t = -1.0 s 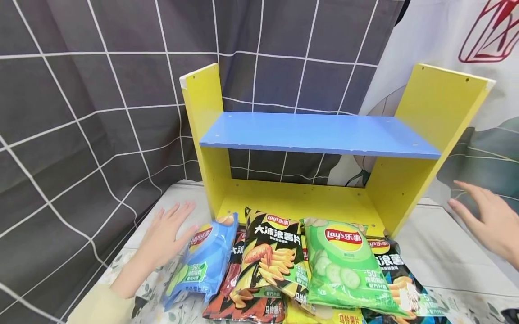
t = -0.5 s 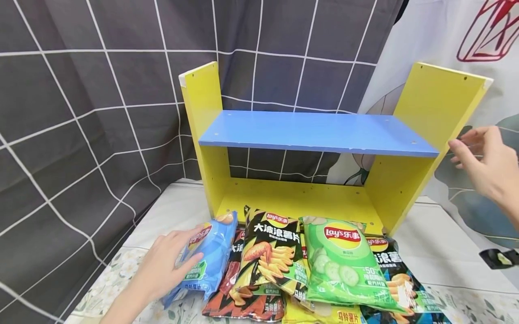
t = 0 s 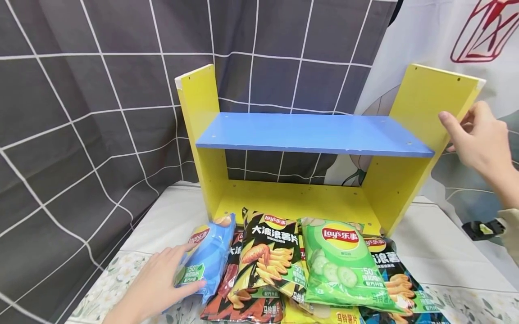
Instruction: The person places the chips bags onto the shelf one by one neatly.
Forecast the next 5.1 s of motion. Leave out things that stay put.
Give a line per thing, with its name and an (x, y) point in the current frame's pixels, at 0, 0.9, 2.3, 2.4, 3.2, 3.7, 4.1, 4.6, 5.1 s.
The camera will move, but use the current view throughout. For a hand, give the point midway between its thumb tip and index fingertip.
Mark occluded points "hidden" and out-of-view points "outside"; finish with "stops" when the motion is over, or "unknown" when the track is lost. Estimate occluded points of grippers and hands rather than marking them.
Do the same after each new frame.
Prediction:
blue Lay's lime chips bag: (203, 259) (203, 259) (204, 256) (204, 257) (203, 248) (198, 225) (209, 199) (230, 156) (238, 126)
left hand: (204, 263) (204, 285) (196, 284) (196, 284) (177, 259) (156, 241) (159, 219) (203, 166) (229, 129)

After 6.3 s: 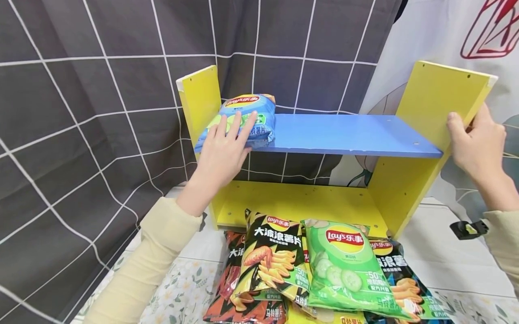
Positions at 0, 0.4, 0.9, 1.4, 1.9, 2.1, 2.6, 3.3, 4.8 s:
left hand: (256, 132) (257, 131) (259, 133) (256, 133) (255, 145) (258, 158) (277, 209) (298, 272) (281, 273)

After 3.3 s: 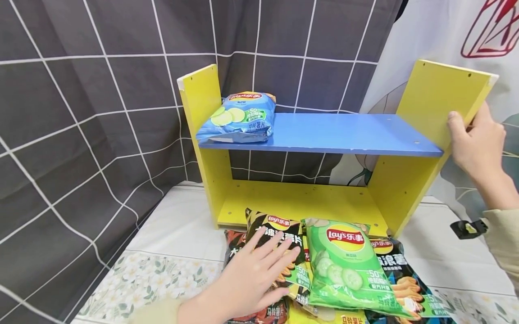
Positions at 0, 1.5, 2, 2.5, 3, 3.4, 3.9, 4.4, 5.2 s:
black and yellow Lay's wavy chips bag: (272, 258) (271, 257) (270, 254) (277, 236) (303, 224) (322, 210) (336, 166) (326, 143) (320, 127)
left hand: (299, 271) (281, 272) (277, 262) (278, 247) (292, 244) (312, 228) (334, 182) (335, 156) (330, 141)

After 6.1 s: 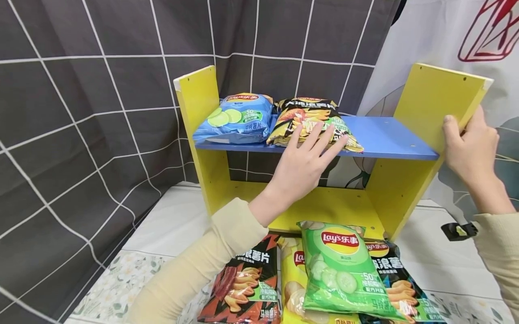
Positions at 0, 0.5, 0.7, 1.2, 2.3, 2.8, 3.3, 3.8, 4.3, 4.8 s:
left hand: (339, 146) (336, 146) (336, 146) (336, 148) (365, 257) (373, 295) (371, 303) (371, 304) (372, 311) (370, 295)

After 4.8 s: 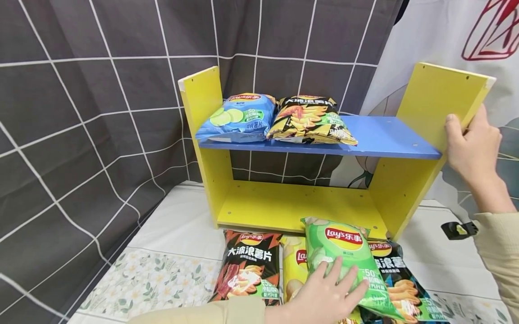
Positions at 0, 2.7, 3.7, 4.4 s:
green Lay's cucumber chips bag: (345, 265) (420, 147) (404, 123) (396, 125)
left hand: (369, 293) (450, 157) (424, 124) (419, 132)
right hand: (464, 115) (475, 112) (460, 118) (465, 117)

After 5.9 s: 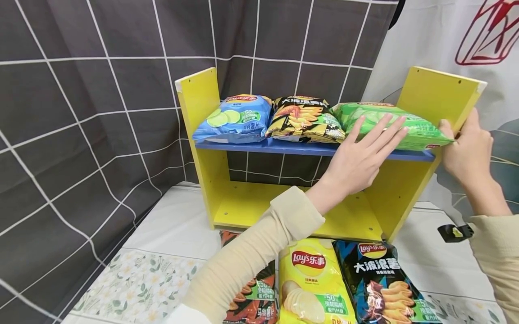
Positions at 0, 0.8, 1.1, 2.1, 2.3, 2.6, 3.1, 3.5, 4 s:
left hand: (400, 141) (382, 170) (371, 186) (287, 249) (281, 264) (273, 283) (259, 300) (259, 302) (258, 293)

